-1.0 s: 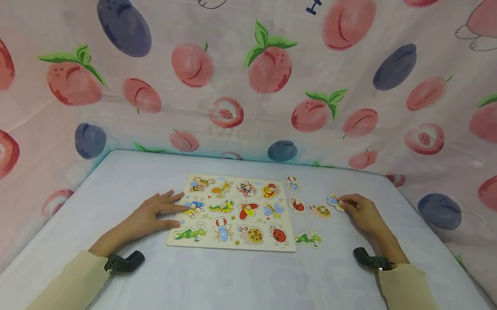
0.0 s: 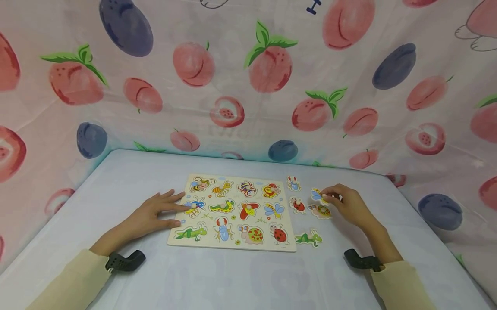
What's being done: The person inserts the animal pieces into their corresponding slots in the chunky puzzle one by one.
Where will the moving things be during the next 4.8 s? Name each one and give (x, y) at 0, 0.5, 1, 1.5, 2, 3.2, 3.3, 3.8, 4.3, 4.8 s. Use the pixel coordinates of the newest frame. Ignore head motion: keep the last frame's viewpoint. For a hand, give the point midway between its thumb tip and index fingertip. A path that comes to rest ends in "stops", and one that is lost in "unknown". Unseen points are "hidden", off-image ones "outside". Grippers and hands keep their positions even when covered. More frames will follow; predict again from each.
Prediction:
blue and yellow butterfly puzzle piece: (319, 196) (311, 195) (297, 195) (287, 199) (282, 205) (273, 210) stops
right hand: (323, 196) (315, 195) (301, 195) (291, 198) (286, 204) (277, 207) stops

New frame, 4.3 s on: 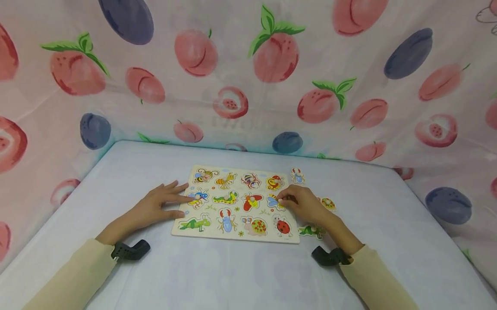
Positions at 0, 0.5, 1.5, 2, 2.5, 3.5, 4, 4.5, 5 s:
right hand: (280, 201) (279, 202) (301, 182) (309, 186) (308, 190) (315, 215) (314, 226) (312, 230) (312, 230)

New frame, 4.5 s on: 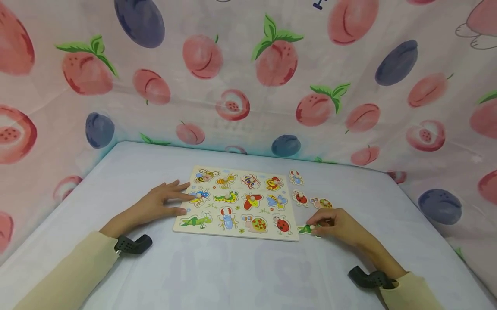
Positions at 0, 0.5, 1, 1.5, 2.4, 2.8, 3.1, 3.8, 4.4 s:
green grasshopper puzzle piece: (309, 229) (309, 229) (310, 229) (309, 228) (299, 219) (279, 212) (268, 207) (239, 208) (221, 210)
right hand: (311, 228) (311, 228) (310, 227) (311, 226) (300, 218) (282, 211) (271, 208) (242, 208) (224, 209)

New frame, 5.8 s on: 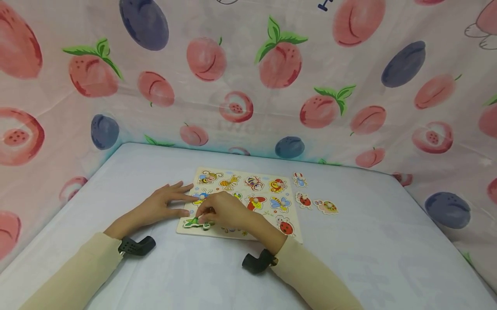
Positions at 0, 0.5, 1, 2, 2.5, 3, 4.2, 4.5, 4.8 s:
right hand: (199, 220) (198, 221) (198, 222) (199, 224) (199, 224) (201, 223) (257, 172) (276, 164) (291, 160)

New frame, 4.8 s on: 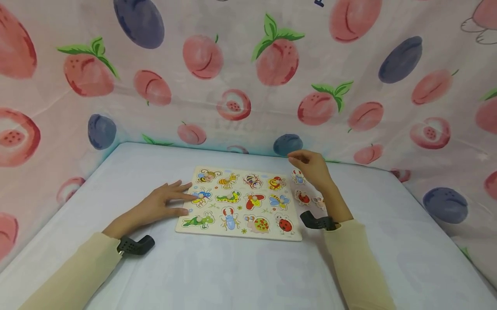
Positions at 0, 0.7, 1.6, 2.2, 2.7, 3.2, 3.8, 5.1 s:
blue stag beetle puzzle piece with red pincers: (299, 177) (299, 177) (297, 176) (297, 177) (297, 176) (295, 171) (285, 163) (253, 177)
right hand: (289, 158) (299, 167) (299, 174) (299, 174) (299, 173) (298, 168) (287, 162) (254, 176)

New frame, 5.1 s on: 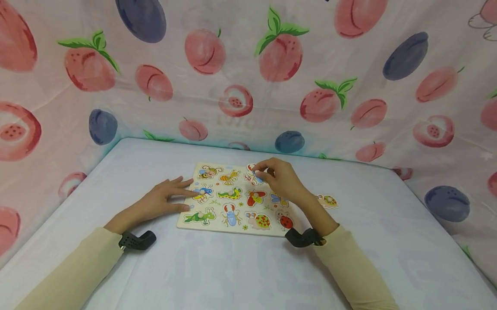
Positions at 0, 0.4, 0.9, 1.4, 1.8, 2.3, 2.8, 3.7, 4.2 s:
blue stag beetle puzzle piece with red pincers: (256, 174) (247, 184) (238, 197) (234, 205) (232, 210) (231, 215) stops
right hand: (256, 173) (246, 183) (237, 196) (234, 204) (233, 209) (231, 213) stops

